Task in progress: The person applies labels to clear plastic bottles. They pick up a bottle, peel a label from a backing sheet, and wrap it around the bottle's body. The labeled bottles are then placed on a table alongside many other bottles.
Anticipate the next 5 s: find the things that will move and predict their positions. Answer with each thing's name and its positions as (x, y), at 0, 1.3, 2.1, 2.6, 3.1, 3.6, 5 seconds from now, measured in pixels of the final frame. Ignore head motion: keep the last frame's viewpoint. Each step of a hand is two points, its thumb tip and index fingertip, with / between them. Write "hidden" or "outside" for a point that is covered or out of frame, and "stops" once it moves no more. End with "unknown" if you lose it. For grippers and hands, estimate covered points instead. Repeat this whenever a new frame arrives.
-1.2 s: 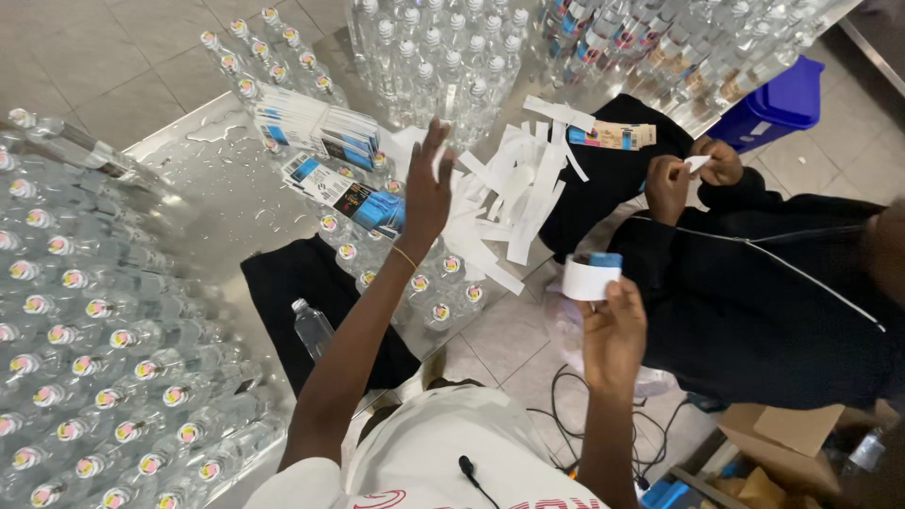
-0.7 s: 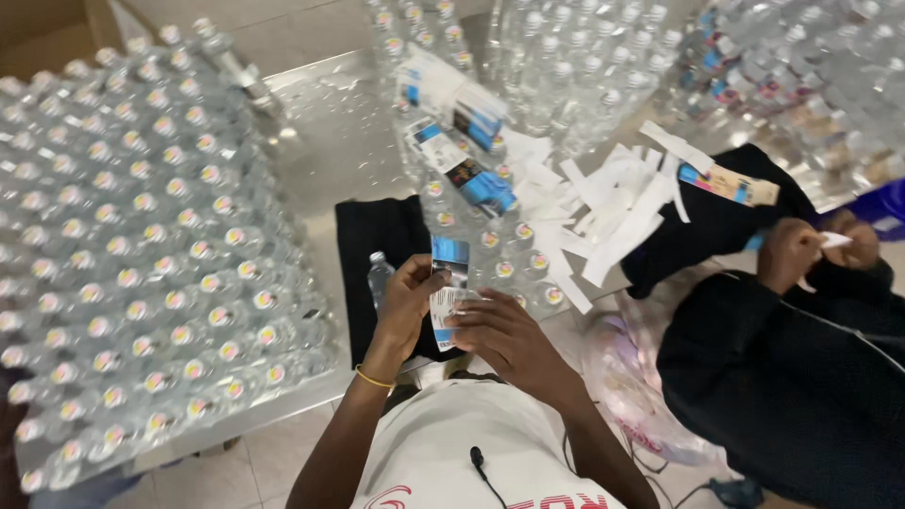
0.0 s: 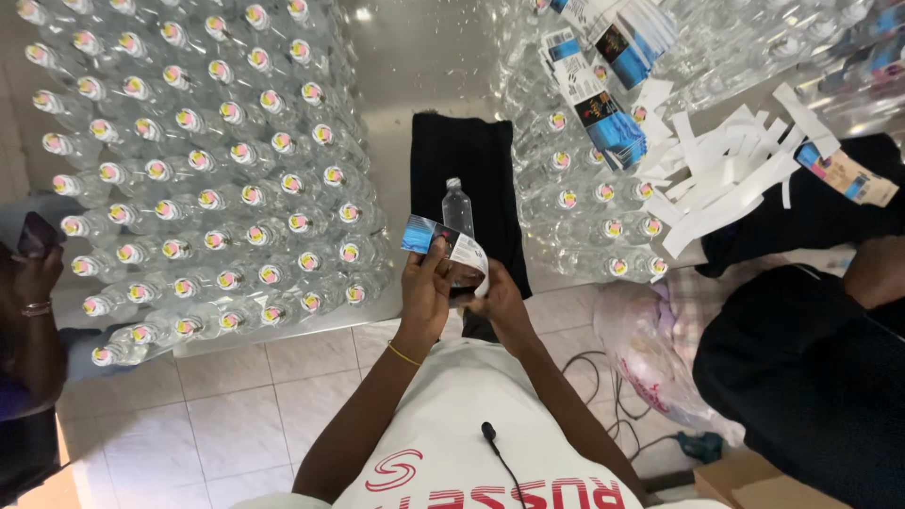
clear plastic bottle with white cap: (458, 221) (458, 221) (458, 221) (458, 221) (450, 234) (473, 242) (377, 16)
blue, black and white label: (452, 247) (454, 265) (454, 265) (453, 265) (469, 264) (497, 280) hidden
left hand: (440, 241)/(436, 245) (438, 266)/(427, 271) (436, 267)/(425, 266) (440, 265)/(430, 266) (438, 259)/(435, 254) (501, 246)/(471, 230) (415, 13)/(360, 25)
right hand: (469, 296)/(477, 254) (484, 257)/(480, 263) (485, 257)/(480, 263) (478, 259)/(474, 262) (474, 277)/(499, 250) (485, 288)/(511, 246) (627, 216)/(652, 169)

